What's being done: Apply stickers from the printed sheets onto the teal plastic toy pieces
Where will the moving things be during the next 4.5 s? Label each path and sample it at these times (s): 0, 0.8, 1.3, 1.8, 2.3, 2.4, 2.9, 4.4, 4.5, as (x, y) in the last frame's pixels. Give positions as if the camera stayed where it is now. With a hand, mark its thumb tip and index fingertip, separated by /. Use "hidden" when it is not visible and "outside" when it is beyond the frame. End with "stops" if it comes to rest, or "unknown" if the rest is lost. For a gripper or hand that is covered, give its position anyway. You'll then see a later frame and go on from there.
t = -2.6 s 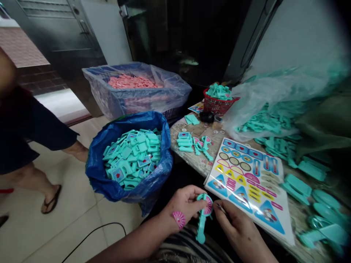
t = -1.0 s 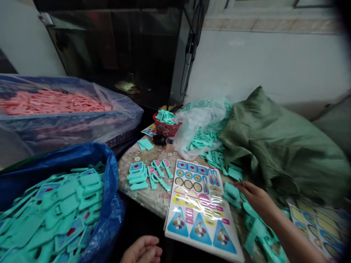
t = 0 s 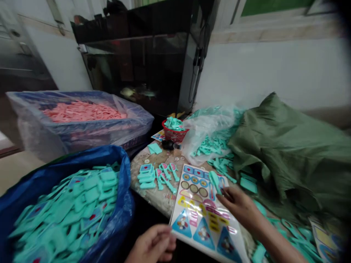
teal round-headed toy piece: (216, 183) (160, 239) (160, 242) outside outside outside outside outside outside
pink fan-shaped sticker: hidden outside outside (168, 256) (168, 256) (168, 257) (174, 253) (167, 251) (166, 250)
small metal tweezers: (227, 194) outside outside (176, 249) (178, 250) (178, 251) (183, 246) (177, 257) (176, 260)
left hand: (172, 234)/(173, 225) (157, 260)/(153, 257) (156, 247)/(155, 246) (158, 261)/(167, 254) (158, 262)/(168, 254) (158, 262)/(167, 256) (156, 262)/(167, 254) outside outside
right hand: (216, 195)/(221, 201) outside outside (162, 256)/outside (163, 256)/outside (163, 255)/outside (168, 251)/outside (164, 256)/outside (164, 256)/outside

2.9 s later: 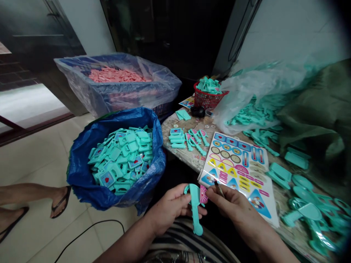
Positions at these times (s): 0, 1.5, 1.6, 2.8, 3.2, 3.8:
teal round-headed toy piece: (195, 207) (194, 206) (193, 204) (197, 146) (199, 142) (199, 142)
pink fan-shaped sticker: (203, 195) (196, 193) (195, 193) (203, 141) (202, 136) (202, 136)
teal square toy monitor: (280, 175) (280, 175) (280, 175) (280, 175) (280, 175) (235, 175)
small metal tweezers: (219, 189) (210, 196) (208, 198) (216, 132) (294, 157) hidden
left hand: (193, 194)/(201, 192) (196, 198)/(198, 199) (194, 197)/(195, 200) (194, 193)/(189, 184) unknown
right hand: (206, 190)/(208, 201) (199, 193)/(200, 201) (198, 193)/(199, 200) (211, 133)/(210, 141) (278, 156)/(274, 162) (242, 187)/(238, 184)

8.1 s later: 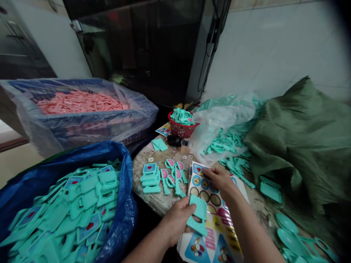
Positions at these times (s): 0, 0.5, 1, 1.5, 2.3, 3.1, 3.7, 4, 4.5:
teal square toy monitor: (197, 213) (198, 217) (191, 247) (187, 252) outside (182, 262) outside stops
blue square sticker with red heart: (199, 169) (218, 175) (203, 217) (204, 225) (200, 237) (203, 246) (190, 262) stops
small metal tweezers: hidden hidden (226, 226) (217, 229) (212, 241) (221, 246) (207, 253) stops
left hand: (200, 206)/(201, 204) (200, 209)/(202, 207) (190, 232)/(198, 221) (186, 238)/(194, 228) (190, 262)/(197, 252) outside/(193, 253) outside/(199, 260) outside/(197, 260) outside/(195, 259)
right hand: (203, 169)/(208, 175) (230, 177)/(234, 185) (216, 226)/(220, 232) (220, 236)/(210, 226) (209, 243)/(217, 255) (215, 249)/(209, 250) (200, 257)/outside (198, 256)/outside (198, 255)/outside

